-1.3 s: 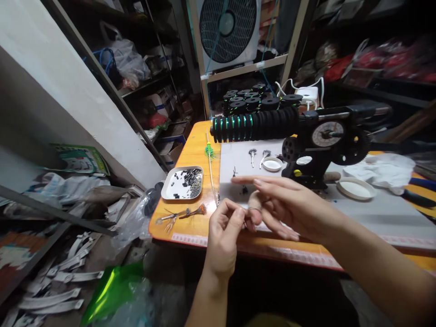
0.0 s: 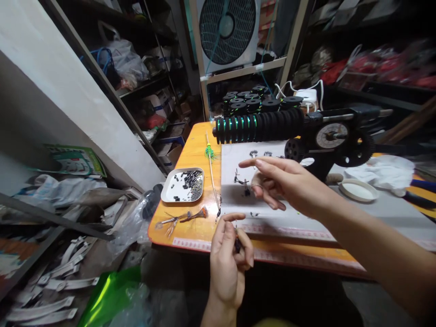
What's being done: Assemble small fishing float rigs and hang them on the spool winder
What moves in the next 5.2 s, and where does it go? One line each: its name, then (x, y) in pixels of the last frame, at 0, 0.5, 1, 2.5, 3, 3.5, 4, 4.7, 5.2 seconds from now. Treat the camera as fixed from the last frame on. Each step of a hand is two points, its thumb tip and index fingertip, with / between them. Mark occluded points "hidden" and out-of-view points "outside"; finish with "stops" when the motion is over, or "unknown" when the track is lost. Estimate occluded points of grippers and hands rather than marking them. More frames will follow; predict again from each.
small black fishing float rig with beads: (237, 245) (225, 236) hidden hidden hidden hidden hidden hidden hidden
small black fishing float rig with beads: hidden hidden (258, 209) (257, 234) (258, 239) (257, 245) (258, 247) (257, 250) (253, 192)
left hand: (230, 219)/(243, 221) (235, 231)/(230, 211) (263, 211)/(275, 214) (245, 203)/(254, 192) (257, 209)/(268, 222) (256, 230)/(270, 243) (251, 241)/(269, 259) (253, 244)/(265, 259) (258, 192)/(255, 175)
right hand: (252, 162)/(240, 168) (233, 161)/(233, 166) (257, 174)/(263, 198) (255, 177)/(239, 186) (251, 168)/(264, 188) (249, 169)/(262, 189) (250, 171)/(262, 191) (252, 171)/(262, 192) (255, 174)/(244, 193)

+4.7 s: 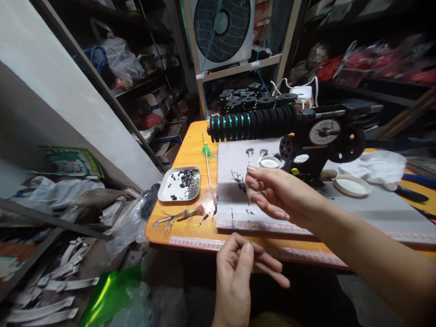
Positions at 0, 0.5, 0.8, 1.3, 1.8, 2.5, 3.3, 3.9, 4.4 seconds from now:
small black fishing float rig with beads: (251, 245) (245, 188) (252, 225) (258, 239) (248, 245) (250, 259) (250, 263) (248, 263) (249, 267)
left hand: (248, 240)/(259, 254) (251, 189)/(248, 172) (257, 206)/(261, 219) (256, 227)/(263, 239) (242, 227)/(257, 233) (247, 267)/(243, 267) (241, 275)/(238, 273) (243, 274)/(240, 272) (244, 279)/(241, 278)
right hand: (245, 168)/(255, 189) (246, 171)/(236, 190) (247, 168)/(256, 189) (244, 171)/(251, 192) (250, 197)/(244, 211) (246, 240)/(243, 249) (248, 241)/(245, 252) (248, 225)/(239, 230) (248, 235)/(245, 240)

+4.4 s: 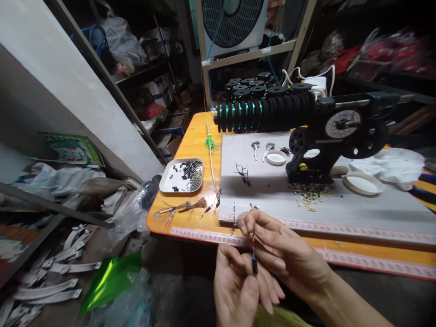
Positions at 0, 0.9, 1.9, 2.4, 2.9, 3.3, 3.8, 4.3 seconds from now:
small black fishing float rig with beads: (254, 262) (259, 266) (238, 234) (248, 244) (261, 258) (276, 274) (274, 288) (269, 214)
left hand: (248, 273)/(244, 271) (253, 280)/(250, 275) (233, 241)/(235, 232) unknown
right hand: (254, 229)/(251, 233) (258, 243)/(252, 250) (248, 159)/(250, 167) unknown

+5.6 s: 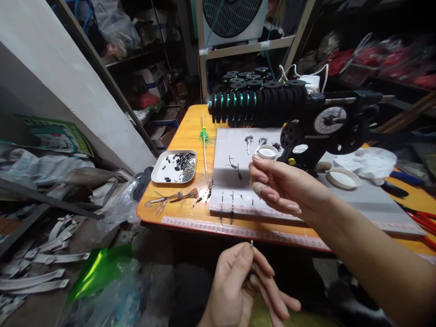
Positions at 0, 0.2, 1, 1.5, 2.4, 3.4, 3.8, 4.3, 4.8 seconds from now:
small black fishing float rig with beads: (252, 253) (253, 252) (253, 250) (245, 192) (260, 235) (240, 230) (228, 230) (228, 226) (229, 222)
small black fishing float rig with beads: hidden hidden hidden hidden hidden hidden hidden (272, 190) (275, 244)
left hand: (243, 241)/(270, 275) (245, 244)/(270, 277) (244, 246)/(271, 280) (245, 200)/(245, 189) (260, 228)/(265, 245) (236, 226)/(238, 208) (226, 233)/(214, 210) (266, 193)/(276, 191) (267, 231)/(298, 255)
right hand: (250, 158)/(265, 181) (251, 158)/(264, 181) (254, 156)/(267, 179) (252, 162)/(239, 176) (252, 157)/(262, 180) (257, 155)/(247, 155) (239, 145)/(233, 140) (274, 159)/(274, 185) (266, 167)/(274, 191)

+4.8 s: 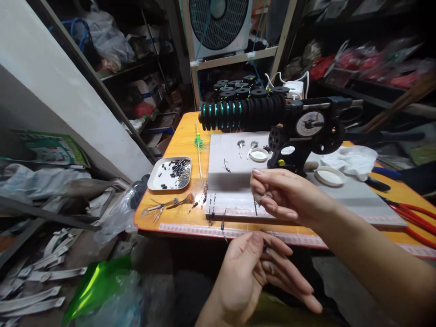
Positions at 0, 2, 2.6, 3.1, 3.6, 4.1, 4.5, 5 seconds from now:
small black fishing float rig with beads: (264, 243) hidden (249, 236) (247, 233) (246, 236) (242, 249) (239, 257) (237, 257)
right hand: (252, 171)/(261, 192) (252, 167)/(267, 189) (249, 204)/(240, 214) (247, 231)/(248, 239) (246, 225)/(244, 232) (247, 226)/(247, 232) (242, 223)/(240, 231) (241, 229)/(234, 240)

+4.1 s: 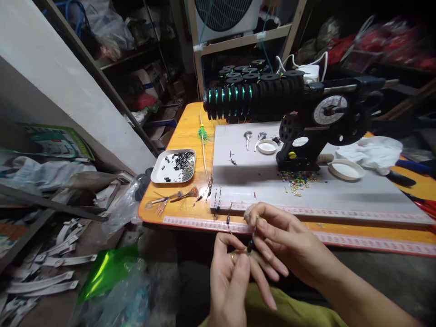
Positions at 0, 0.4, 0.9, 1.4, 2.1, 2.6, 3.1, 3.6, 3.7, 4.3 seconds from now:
small black fishing float rig with beads: (250, 245) (246, 253) (245, 254) (246, 247) (245, 254) (243, 246) (244, 245) (243, 246) (242, 246) (245, 240)
left hand: (239, 250)/(246, 254) (237, 261)/(238, 269) (237, 263)/(238, 268) (236, 259)/(239, 267) (234, 260)/(235, 268) (233, 260)/(235, 266) (236, 263)/(240, 268) (233, 266)/(237, 273) (233, 267)/(238, 274) (230, 248)/(238, 239)
right hand: (256, 221)/(255, 228) (251, 219)/(248, 226) (250, 225)/(241, 236) (246, 255)/(243, 257) (246, 262)/(242, 261) (242, 252)/(240, 259) (244, 228)/(242, 237) (241, 223)/(238, 236) (240, 223)/(237, 234) (249, 220)/(248, 231)

